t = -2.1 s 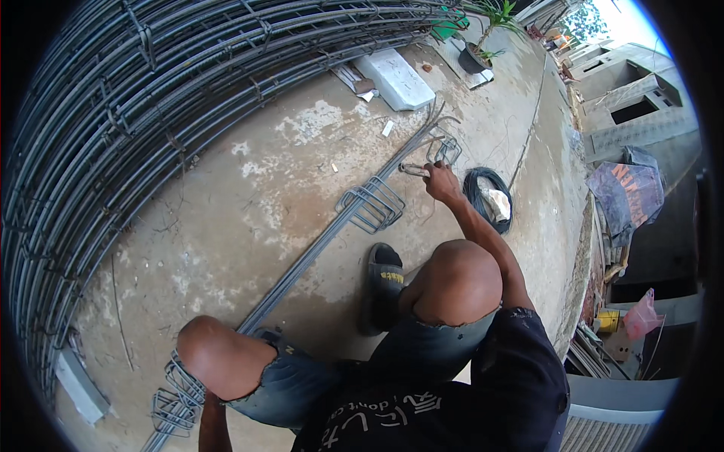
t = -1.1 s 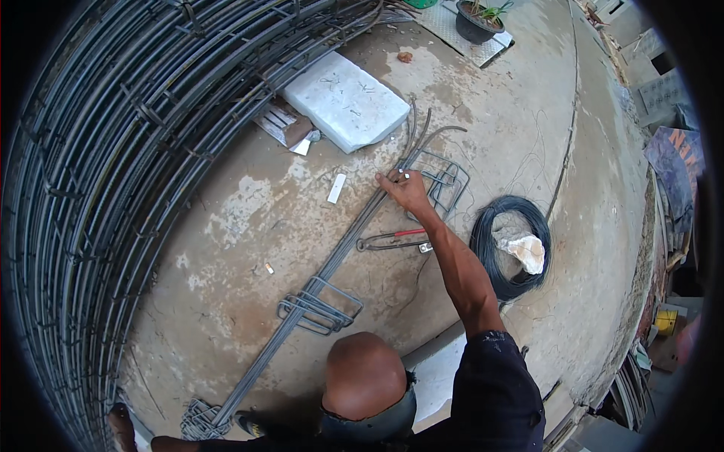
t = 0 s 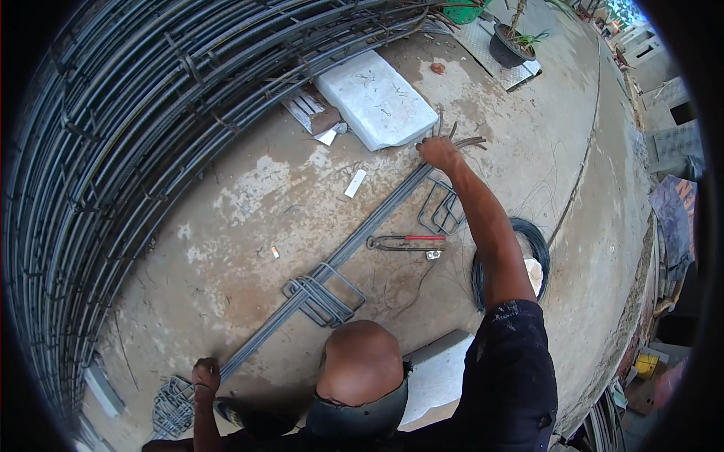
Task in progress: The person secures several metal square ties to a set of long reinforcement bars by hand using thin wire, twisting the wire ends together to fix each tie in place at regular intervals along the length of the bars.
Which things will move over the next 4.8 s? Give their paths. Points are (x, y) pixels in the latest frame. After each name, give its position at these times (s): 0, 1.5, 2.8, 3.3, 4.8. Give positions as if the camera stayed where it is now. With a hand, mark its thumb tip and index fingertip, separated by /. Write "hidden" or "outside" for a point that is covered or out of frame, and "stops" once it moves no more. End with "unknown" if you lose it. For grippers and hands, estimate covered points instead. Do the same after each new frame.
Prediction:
bundle of long rebar rods with square ties: (288, 308) (323, 303) (276, 272) (293, 258) (286, 267)
left hand: (215, 365)/(214, 362) (219, 397)/(217, 388) (176, 357)/(176, 349) (208, 332)/(205, 320) (230, 291)/(225, 289)
right hand: (421, 154)/(419, 154) (322, 311)/(317, 296) (329, 183)/(325, 173) (354, 187)/(333, 163) (425, 84)/(432, 83)

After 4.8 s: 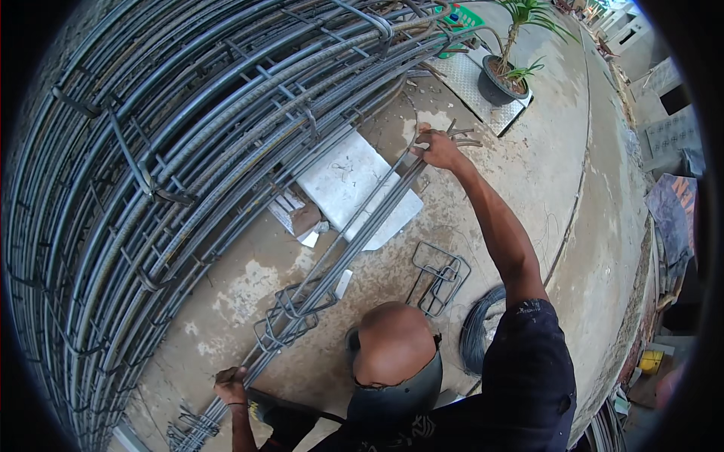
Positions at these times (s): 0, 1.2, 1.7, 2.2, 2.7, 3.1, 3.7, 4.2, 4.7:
bundle of long rebar rods with square ties: (288, 322) (278, 319) (285, 317) (335, 266) (341, 229) (337, 228) (321, 218) stops
left hand: (243, 373)/(237, 372) (233, 380)/(228, 380) (236, 369)/(226, 367) (373, 195)/(353, 192) (365, 185)/(355, 203) (367, 184)/(358, 205) (354, 165)/(347, 193) (351, 162)/(344, 186) (352, 162)/(345, 184)
right hand: (411, 153)/(418, 147) (430, 107)/(435, 115) (449, 115)/(453, 113) (476, 93)/(476, 89) (495, 34)/(492, 31) (459, 7)/outside (406, 9)/(406, 2) (393, 21)/(393, 10) (395, 65)/(396, 37)

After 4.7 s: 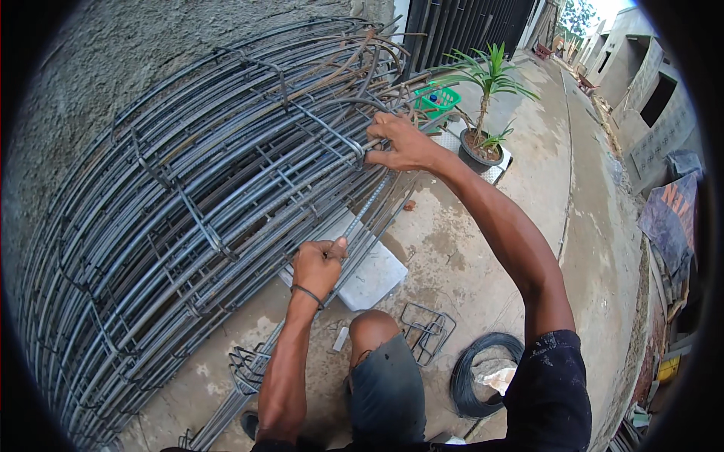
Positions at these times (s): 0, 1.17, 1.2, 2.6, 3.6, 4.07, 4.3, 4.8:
bundle of long rebar rods with square ties: (322, 280) (315, 282) (315, 283) (281, 334) stops
left hand: (344, 238)/(340, 255) (342, 242)/(338, 255) (342, 242)/(338, 255) (298, 272)/(288, 253) (211, 259)/(188, 255) (211, 260)/(187, 256) (214, 258)/(189, 255) (217, 258)/(193, 254)
right hand: (375, 164)/(374, 140) (376, 158)/(368, 144) (377, 158)/(368, 144) (388, 174)/(400, 169) (410, 198)/(404, 185) (380, 82)/(382, 95) (418, 80)/(410, 88) (383, 121)/(377, 104)

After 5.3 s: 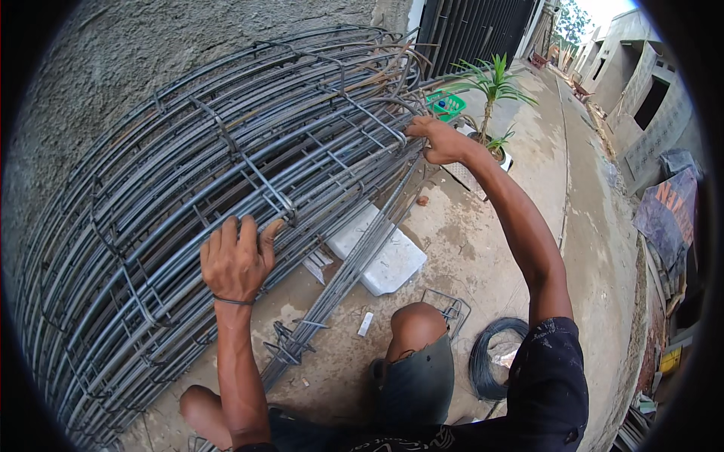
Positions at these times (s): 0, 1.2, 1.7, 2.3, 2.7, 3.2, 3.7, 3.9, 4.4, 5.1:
left hand: (272, 226)/(247, 222) (268, 226)/(243, 222) (269, 225)/(244, 219) (269, 228)/(245, 221) (278, 222)/(253, 233) (274, 221)/(249, 231) (268, 225)/(246, 223) (268, 223)/(245, 214) (336, 281)/(336, 272) (347, 291)/(348, 283)
right hand: (426, 150)/(408, 136) (424, 140)/(410, 129) (422, 169)/(432, 157) (429, 151)/(435, 154) (426, 154)/(416, 142) (432, 170)/(432, 168) (414, 57)/(412, 71) (392, 87)/(387, 56) (408, 167)/(425, 156) (421, 148)/(421, 145)

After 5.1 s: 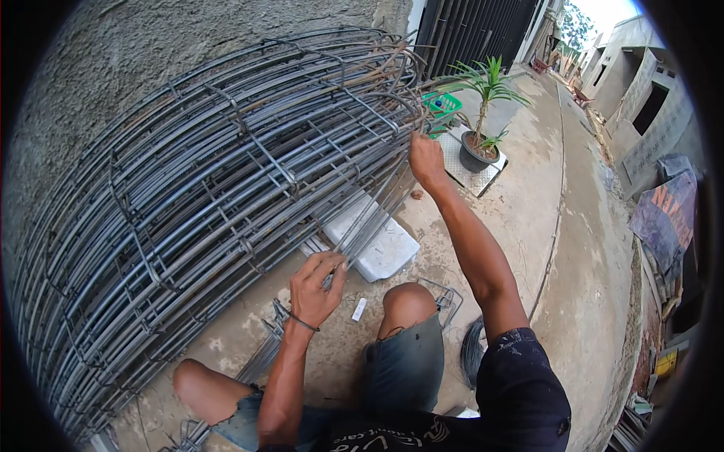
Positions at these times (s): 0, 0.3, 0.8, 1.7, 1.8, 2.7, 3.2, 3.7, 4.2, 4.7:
bundle of long rebar rods with square ties: (275, 337) (275, 337) (275, 337) (275, 337) (275, 337) (275, 337) (187, 442) (177, 451) (157, 433) (160, 451)
left hand: (341, 266)/(343, 259) (333, 267)/(335, 260) (343, 274)/(344, 268) (326, 382)/(316, 373) (321, 380)/(311, 369) outside/(181, 448) (182, 444)/(178, 439) (167, 445)/(173, 451) (159, 432)/(157, 429) outside
right hand: (416, 141)/(416, 139) (424, 133)/(425, 129) (432, 123)/(438, 116) (347, 295)/(326, 277) (343, 303)/(318, 283) (361, 311)/(346, 300) (210, 424)/(208, 417) (194, 432)/(196, 422) (177, 418)/(181, 405) (199, 423)/(200, 413)

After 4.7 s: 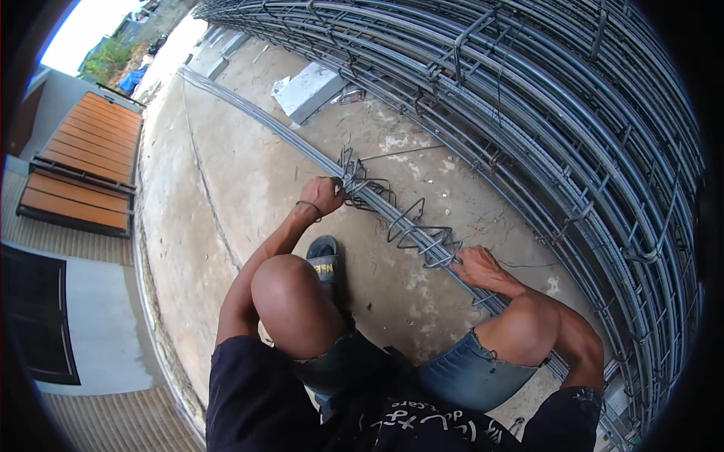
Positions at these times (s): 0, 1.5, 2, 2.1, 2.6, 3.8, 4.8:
bundle of long rebar rods with square ties: (402, 224) (492, 307) (467, 261) (475, 250) (461, 243) (467, 262) (481, 271)
left hand: (342, 191)/(341, 187) (396, 210)/(408, 201) (414, 215)/(401, 205) (416, 202)/(406, 193) (415, 200)/(408, 195) (414, 210)/(410, 204) (413, 207)/(408, 199)
right hand: (452, 265)/(464, 262) (445, 257)/(449, 256) (461, 243)/(467, 242) (470, 234)/(476, 229) (564, 323)/(576, 337) (534, 319)/(538, 313) (515, 248)/(522, 252)

